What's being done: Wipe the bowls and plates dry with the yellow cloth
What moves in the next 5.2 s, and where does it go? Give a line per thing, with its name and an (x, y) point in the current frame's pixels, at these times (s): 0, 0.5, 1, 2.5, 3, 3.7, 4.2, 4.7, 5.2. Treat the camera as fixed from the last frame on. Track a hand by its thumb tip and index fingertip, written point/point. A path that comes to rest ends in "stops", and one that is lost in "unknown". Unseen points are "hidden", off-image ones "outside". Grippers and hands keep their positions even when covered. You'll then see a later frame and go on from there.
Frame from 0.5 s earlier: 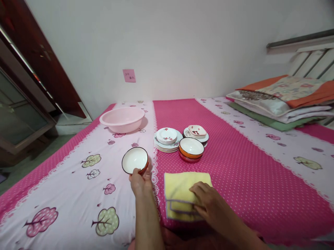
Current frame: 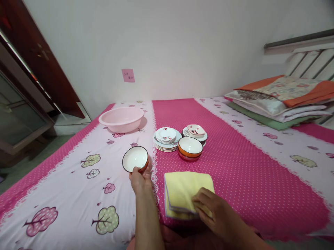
yellow cloth with lilac trim: (187, 193) (186, 193) (189, 193) (171, 165) (169, 167) (175, 167) (185, 164) (176, 160) (182, 161)
orange bowl with white interior: hidden (136, 161) (139, 158) hidden (174, 157) (165, 160) (169, 159) (168, 154) (169, 158)
right hand: (198, 208)/(192, 209) (191, 201)/(184, 198) (190, 220)/(172, 200) (172, 173)/(165, 162) (167, 175)/(164, 171) (168, 183)/(167, 169) (173, 167)/(170, 154) (167, 173)/(166, 158) (169, 180)/(167, 155)

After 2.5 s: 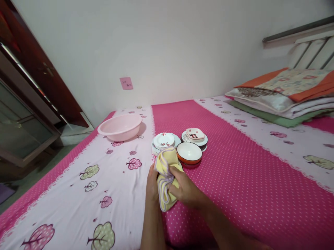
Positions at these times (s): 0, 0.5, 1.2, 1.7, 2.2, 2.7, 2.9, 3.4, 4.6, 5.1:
yellow cloth with lilac trim: (167, 176) (166, 178) (170, 179) (181, 176) (171, 171) (177, 173) (166, 177) (186, 170) (193, 167) (178, 173)
orange bowl with white interior: hidden (171, 167) (161, 171) (164, 170) (164, 164) (164, 169) (162, 166) (169, 169) (174, 168) (167, 168)
right hand: (168, 185)/(160, 173) (164, 187)/(161, 182) (162, 198)/(161, 182) (167, 180)/(165, 165) (162, 186)/(161, 169) (162, 196)/(161, 167) (166, 196)/(161, 179) (171, 187)/(166, 162) (178, 176)/(172, 159) (167, 190)/(164, 168)

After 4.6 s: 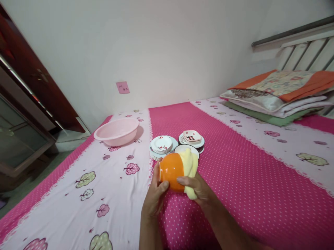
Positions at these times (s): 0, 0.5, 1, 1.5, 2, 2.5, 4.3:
yellow cloth with lilac trim: (190, 170) (175, 177) (186, 173) (178, 171) (173, 185) (167, 180) (165, 179)
orange bowl with white interior: (172, 172) (165, 172) (168, 175) (161, 172) (161, 173) (157, 170) hidden
left hand: (166, 178)/(163, 159) (155, 168)/(164, 162) (156, 173)/(161, 163) (152, 169)/(159, 160) (152, 169)/(161, 162) (148, 170)/(158, 164) unknown
right hand: (175, 180)/(169, 163) (164, 196)/(161, 172) (171, 189)/(164, 165) (174, 168)/(170, 160) (172, 185)/(172, 192) (166, 193)/(156, 179) (159, 200)/(155, 170)

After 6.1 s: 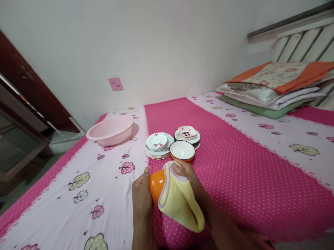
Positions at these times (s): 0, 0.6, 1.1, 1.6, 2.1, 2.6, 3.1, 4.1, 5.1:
yellow cloth with lilac trim: (180, 198) hidden hidden hidden (188, 172) (177, 180) (166, 173) (169, 175) (184, 171)
orange bowl with white interior: (159, 187) (165, 175) (157, 175) (157, 169) (145, 170) (155, 169) (150, 170) (151, 170) (156, 171)
left hand: (150, 166)/(149, 183) (147, 171)/(151, 168) (147, 172)/(149, 169) (141, 170)/(145, 160) (132, 171)/(132, 164) (151, 165)/(152, 161) (142, 168)/(146, 164) (142, 167)/(145, 164) (138, 171)/(139, 165)

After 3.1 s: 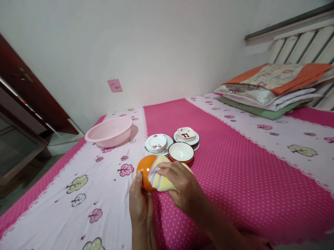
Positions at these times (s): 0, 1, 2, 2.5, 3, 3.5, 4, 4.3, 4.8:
yellow cloth with lilac trim: (164, 176) (168, 177) (183, 173) (191, 161) (184, 187) (185, 179) (206, 147) (168, 166) (168, 184)
orange bowl with white interior: (149, 173) (150, 172) (155, 173) (156, 182) (160, 183) (166, 170) (165, 172) (162, 172) (161, 179)
left hand: (140, 170)/(145, 166) (140, 170)/(144, 167) (137, 174)/(138, 168) (136, 178)/(141, 170) (144, 175)/(154, 169) (156, 170)/(152, 157) (146, 169)/(150, 160) (152, 169)/(156, 159) (149, 178)/(153, 159)
right hand: (174, 184)/(156, 173) (177, 185)/(163, 180) (188, 165)/(183, 154) (193, 150)/(195, 150) (175, 179)/(164, 161) (171, 170)/(170, 157) (202, 148)/(209, 141) (168, 176)/(164, 161) (163, 193)/(157, 183)

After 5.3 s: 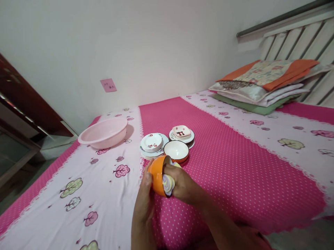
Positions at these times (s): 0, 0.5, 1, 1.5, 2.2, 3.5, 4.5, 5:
yellow cloth with lilac trim: (169, 181) (182, 178) (174, 182) (180, 188) (184, 182) (164, 185) (187, 176) (181, 177)
orange bowl with white interior: (161, 176) (165, 176) (164, 173) (164, 179) (168, 175) (160, 176) (152, 172) (152, 172)
left hand: (149, 171)/(154, 160) (158, 185)/(156, 158) (150, 169)/(160, 162) (154, 193)/(156, 161) (156, 184)/(165, 165) (147, 174)/(152, 171) (137, 172)/(149, 161) (140, 173)/(150, 167)
right hand: (160, 185)/(156, 179) (166, 181)/(164, 166) (161, 183)/(157, 181) (167, 187)/(165, 164) (168, 181)/(163, 165) (159, 189)/(158, 184) (189, 166)/(184, 158) (176, 167)/(174, 158)

